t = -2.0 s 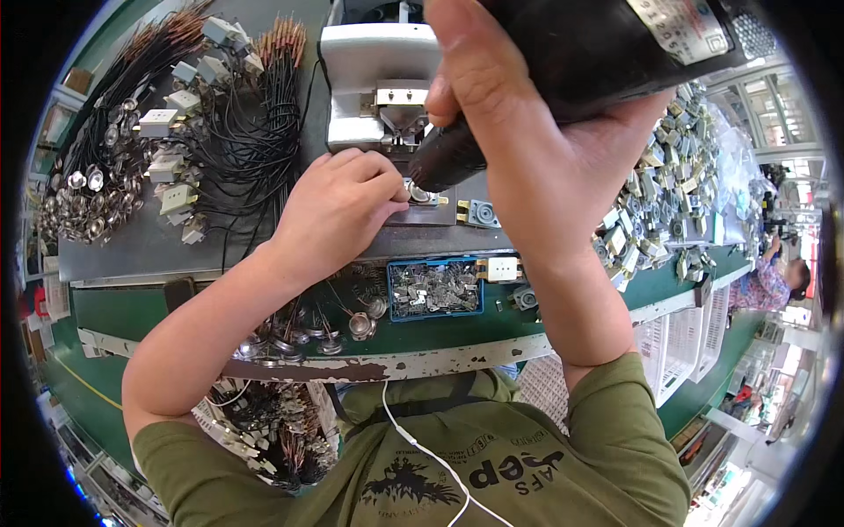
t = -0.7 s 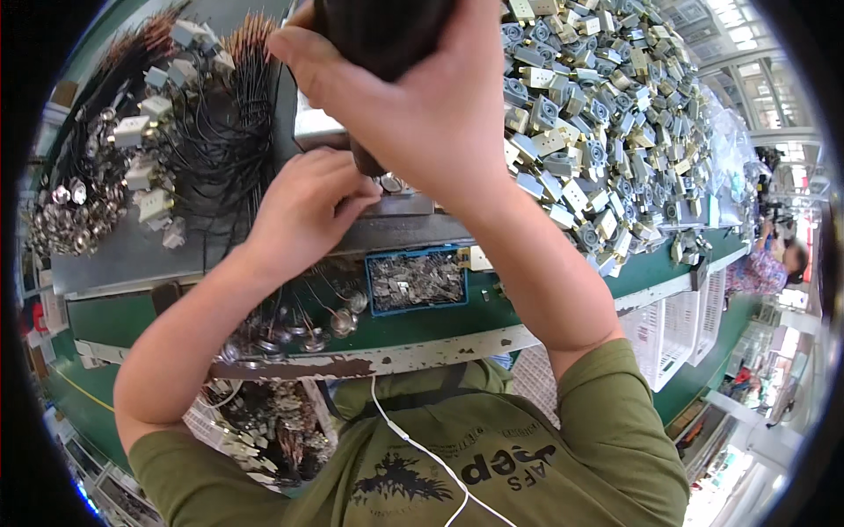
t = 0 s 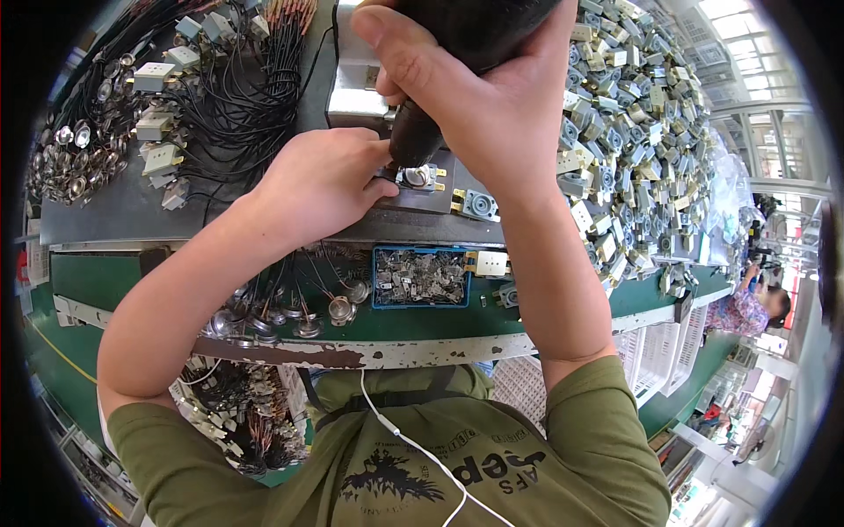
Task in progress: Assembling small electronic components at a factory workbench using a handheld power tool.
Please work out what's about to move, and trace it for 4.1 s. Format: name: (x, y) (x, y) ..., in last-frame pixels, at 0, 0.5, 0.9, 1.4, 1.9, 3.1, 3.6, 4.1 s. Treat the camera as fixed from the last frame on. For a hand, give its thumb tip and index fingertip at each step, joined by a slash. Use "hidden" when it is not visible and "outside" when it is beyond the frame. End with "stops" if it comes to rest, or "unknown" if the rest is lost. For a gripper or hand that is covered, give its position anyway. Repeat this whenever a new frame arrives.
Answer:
black electric screwdriver: (462, 40) (492, 56) (516, 67) (629, 102) (545, 45) stops
grey thermostat housing with brass tabs: (418, 177) (422, 177) (423, 181) (432, 181) (264, 53) (143, 108) stops
grey thermostat housing with brass tabs: (480, 206) (480, 206) (480, 206) (480, 206) (483, 202) (415, 171) (420, 177) (420, 177)
left hand: (387, 190)/(374, 170) (396, 184)/(392, 159) (393, 184)/(389, 157) (412, 195)/(419, 174) (253, 87)/(258, 33) (255, 119)/(270, 94) (241, 179)/(250, 180) (253, 202)/(230, 209)
right hand: (353, 35)/outside (365, 52)/(411, 4) (356, 79)/(387, 41) (599, 21)/(668, 24) (491, 223)/(480, 214) (430, 188)/(414, 162) (327, 252)/(341, 236) (308, 220)/(295, 203)

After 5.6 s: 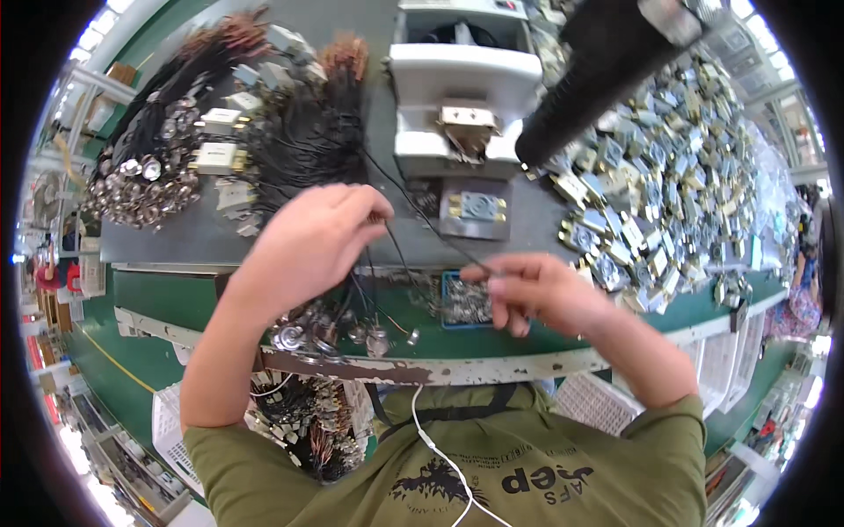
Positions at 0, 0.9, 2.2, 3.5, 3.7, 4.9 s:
black electric screwdriver: (607, 59) (607, 59) (607, 59) (607, 59) (607, 59) (647, 83)
metal disc with black-sleeved wire: (508, 287) (498, 298) (516, 226) (485, 246) (480, 269) (476, 202)
left hand: (374, 228)/(381, 210) (468, 210)/(468, 201) (439, 242)/(452, 221) (452, 249)/(443, 234) (437, 278)/(465, 250) (457, 216)/(467, 190)
right hand: (489, 280)/(464, 277) (482, 302)/(469, 265) (517, 234)/(504, 205) (490, 266)/(475, 231) (514, 239)/(519, 180) (689, 23)/(671, 8)

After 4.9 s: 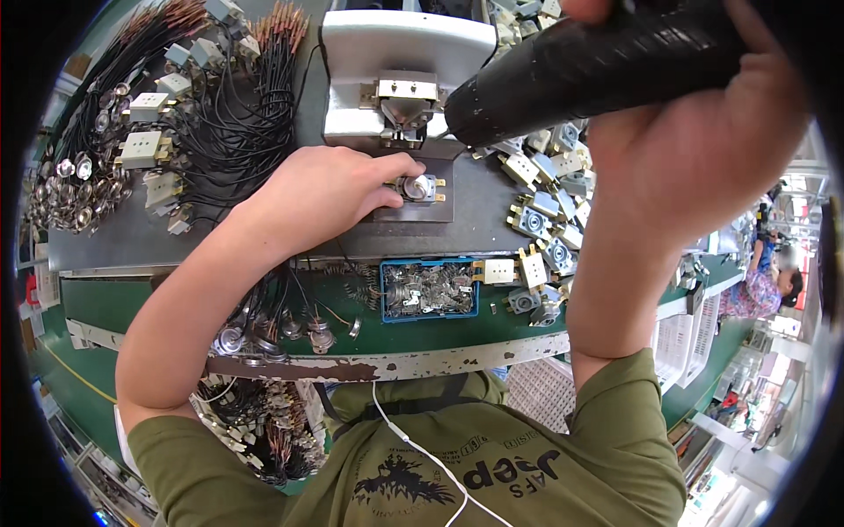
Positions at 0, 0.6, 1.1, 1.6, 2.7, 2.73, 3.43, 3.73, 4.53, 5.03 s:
black electric screwdriver: (620, 63) (600, 22) (579, 7) outside (587, 71) (588, 75) (561, 88) (599, 111) (618, 48) (590, 31)
left hand: (396, 202)/(407, 173) (399, 204)/(412, 174) (399, 204)/(414, 175) (395, 197)/(412, 174) (397, 203)/(406, 174) (398, 202)/(407, 173) (393, 198)/(408, 169) (398, 251)/(416, 239) (416, 298)/(432, 284) (419, 296)/(433, 279)
right hand: (692, 2)/outside outside outside outside (467, 54)/(484, 44) (468, 59)/(484, 49) (422, 75)/(449, 34) (524, 58)/(531, 31) outside outside

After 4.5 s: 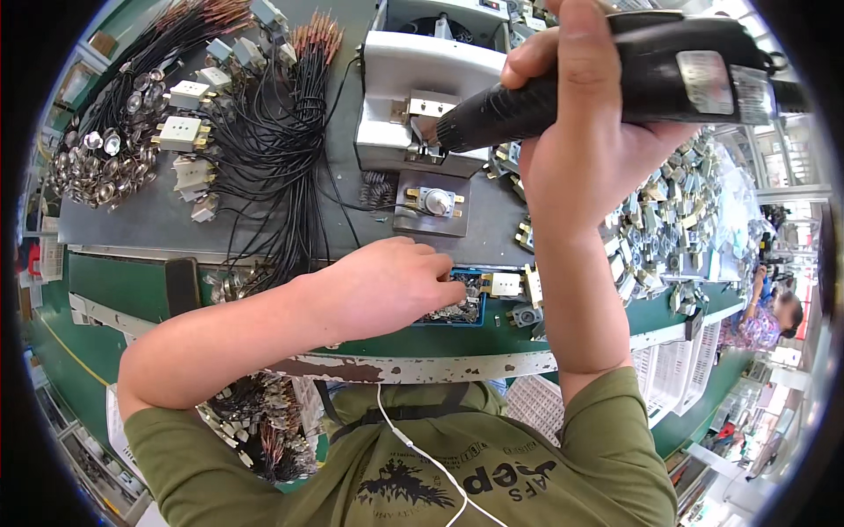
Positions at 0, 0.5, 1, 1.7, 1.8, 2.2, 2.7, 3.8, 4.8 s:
black electric screwdriver: (620, 79) (595, 62) (572, 41) (558, 99) (535, 96) (482, 80) (519, 85) (644, 84) (530, 86)
grey thermostat housing with brass tabs: (437, 203) (437, 203) (437, 203) (431, 209) (435, 207) (436, 205) (437, 202) (431, 218) (215, 58)
left hand: (424, 303)/(440, 290) (427, 301)/(442, 286) (415, 289)/(426, 277) (398, 215)/(398, 205) (398, 217)/(398, 207) (403, 213)/(403, 200) (411, 211)/(404, 186) (399, 217)/(434, 193) (348, 300)/(346, 297)
right hand: (563, 5)/(569, 3) (506, 10)/(531, 6) (446, 7)/outside (501, 70)/(618, 32) (497, 63)/(618, 25) (489, 64)/(627, 4) (380, 111)/(408, 73) (621, 72)/(732, 102) (479, 246)/(488, 194)

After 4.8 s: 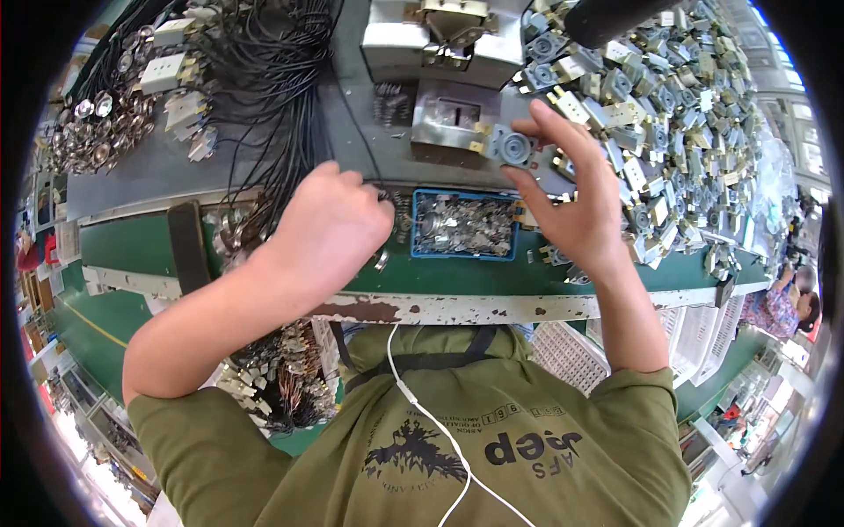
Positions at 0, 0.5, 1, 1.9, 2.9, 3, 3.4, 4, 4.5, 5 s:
grey thermostat housing with brass tabs: (512, 146) (476, 128) (449, 113) (463, 115) (463, 115) (463, 115) (463, 115) (463, 115) (452, 113) (454, 114)
metal disc with black-sleeved wire: hidden hidden (393, 223) (471, 238) (465, 238) (464, 240) (471, 231) (491, 219) stops
left hand: (361, 230)/(359, 226) (325, 97)/(320, 79) (309, 75)/(328, 52) (340, 85)/(346, 70) (435, 119)/(452, 109) (437, 120)/(452, 109) (412, 191)/(415, 173) (407, 210)/(422, 203) stops
right hand: (513, 168)/(525, 102) (488, 154)/(474, 130) (459, 152)/(458, 116) (460, 233)/(425, 215) (451, 239)/(412, 217) (449, 240)/(412, 219) (474, 206)/(450, 176) (502, 138)/(491, 110) (468, 115)/(469, 101) (474, 116)/(466, 100)

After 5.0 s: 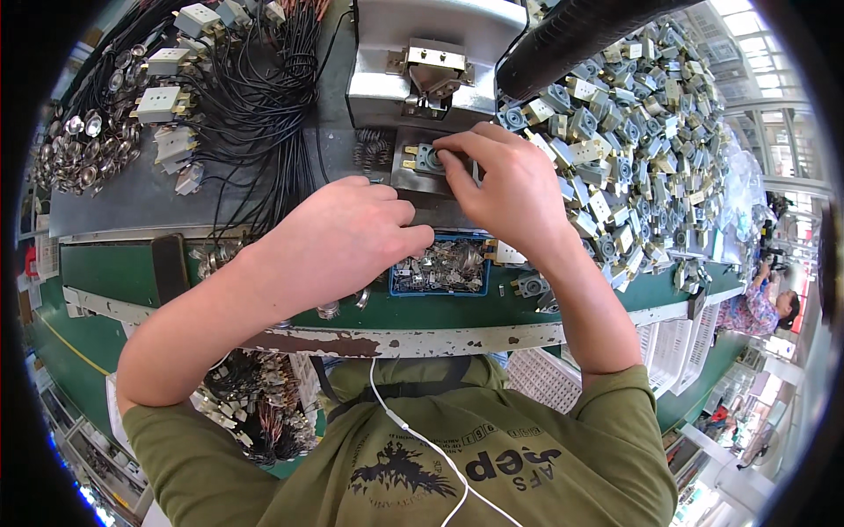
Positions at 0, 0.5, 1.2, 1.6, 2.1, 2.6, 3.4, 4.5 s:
black electric screwdriver: (578, 29) (578, 29) (578, 29) (578, 29) (578, 29) (578, 29) (578, 29) (624, 20)
metal disc with black-sleeved wire: (467, 262) (500, 219) (471, 192) (492, 168) (448, 203) (437, 220) (432, 158) (438, 162)
left hand: (390, 253)/(398, 245) (419, 227)/(423, 211) (375, 196)/(386, 180) (406, 196)/(405, 180) (372, 197)/(391, 187) (410, 226)/(390, 200) (416, 174)/(430, 143) (417, 178)/(436, 145)
right hand: (449, 162)/(442, 145) (488, 242)/(484, 200) (478, 191)/(448, 166) (484, 179)/(473, 160) (453, 204)/(436, 195) (446, 234)/(429, 197) (602, 146)/(642, 86) outside

